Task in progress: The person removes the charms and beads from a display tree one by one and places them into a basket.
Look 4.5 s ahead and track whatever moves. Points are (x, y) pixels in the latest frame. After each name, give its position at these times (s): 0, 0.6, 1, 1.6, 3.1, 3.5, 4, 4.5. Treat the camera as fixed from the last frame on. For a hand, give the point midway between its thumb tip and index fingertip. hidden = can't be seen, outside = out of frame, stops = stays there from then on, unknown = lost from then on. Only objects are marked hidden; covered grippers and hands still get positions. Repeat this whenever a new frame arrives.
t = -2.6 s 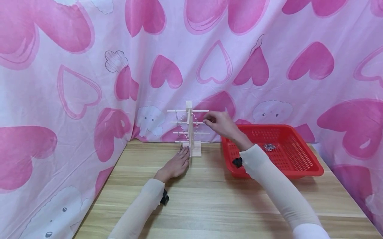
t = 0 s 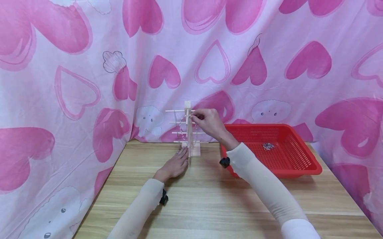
white beaded necklace: (188, 129) (188, 130) (188, 129) (188, 129) (192, 129) (195, 129) (196, 128) (197, 127)
right hand: (191, 116) (190, 118) (190, 118) (190, 117) (196, 113) (199, 112) stops

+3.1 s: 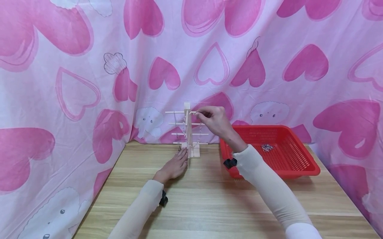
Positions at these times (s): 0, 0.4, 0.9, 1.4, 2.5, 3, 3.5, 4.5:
white beaded necklace: (191, 129) (194, 129) (195, 128) (197, 128) (211, 124) (220, 120) (228, 119) (243, 119)
right hand: (196, 114) (199, 113) (200, 111) (200, 110) (217, 107) (225, 104) (236, 102) (251, 101)

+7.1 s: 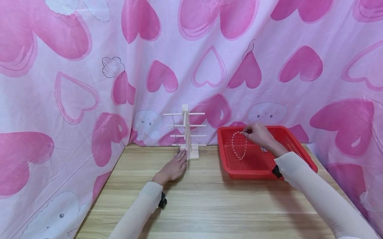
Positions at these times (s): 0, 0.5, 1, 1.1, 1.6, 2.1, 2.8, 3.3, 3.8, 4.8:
white beaded necklace: (239, 145) (242, 146) (246, 147) (247, 147) (248, 148) (250, 153) stops
right hand: (244, 134) (247, 136) (253, 138) (253, 139) (257, 141) (257, 142) (255, 141) (239, 136) (214, 141) (190, 160)

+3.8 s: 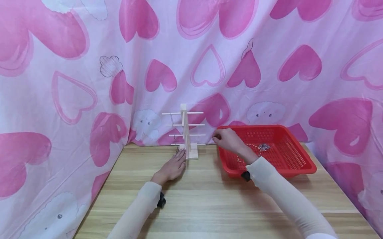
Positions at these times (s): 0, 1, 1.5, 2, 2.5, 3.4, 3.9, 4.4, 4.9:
left hand: (186, 158) (185, 158) (185, 158) (185, 157) (183, 148) (169, 117) (173, 118) (171, 117) (167, 116)
right hand: (213, 140) (189, 160) stops

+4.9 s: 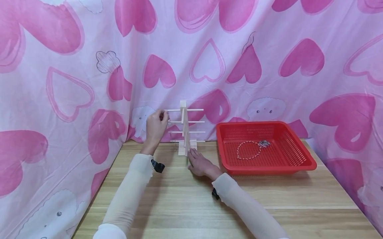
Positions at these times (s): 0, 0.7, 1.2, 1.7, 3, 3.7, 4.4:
thin chain necklace with pendant: (169, 131) (161, 130) (160, 131) (159, 132) (164, 137) (176, 140) (187, 136)
left hand: (166, 113) (155, 111) (153, 112) (152, 113) (159, 117) (171, 117) (184, 113)
right hand: (188, 160) (188, 160) (188, 160) (188, 158) (205, 146) (232, 140) (269, 138)

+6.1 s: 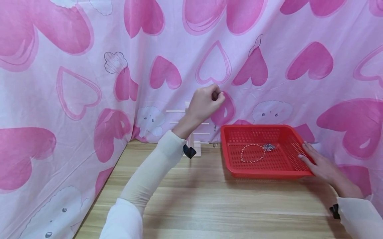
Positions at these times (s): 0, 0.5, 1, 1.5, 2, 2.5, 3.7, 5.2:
thin chain necklace with pendant: (217, 123) (230, 123) (242, 126) (248, 134) (248, 138) (244, 146) (239, 158) hidden
left hand: (222, 96) (236, 95) (250, 100) (260, 108) (257, 117) (256, 128) (246, 145) unknown

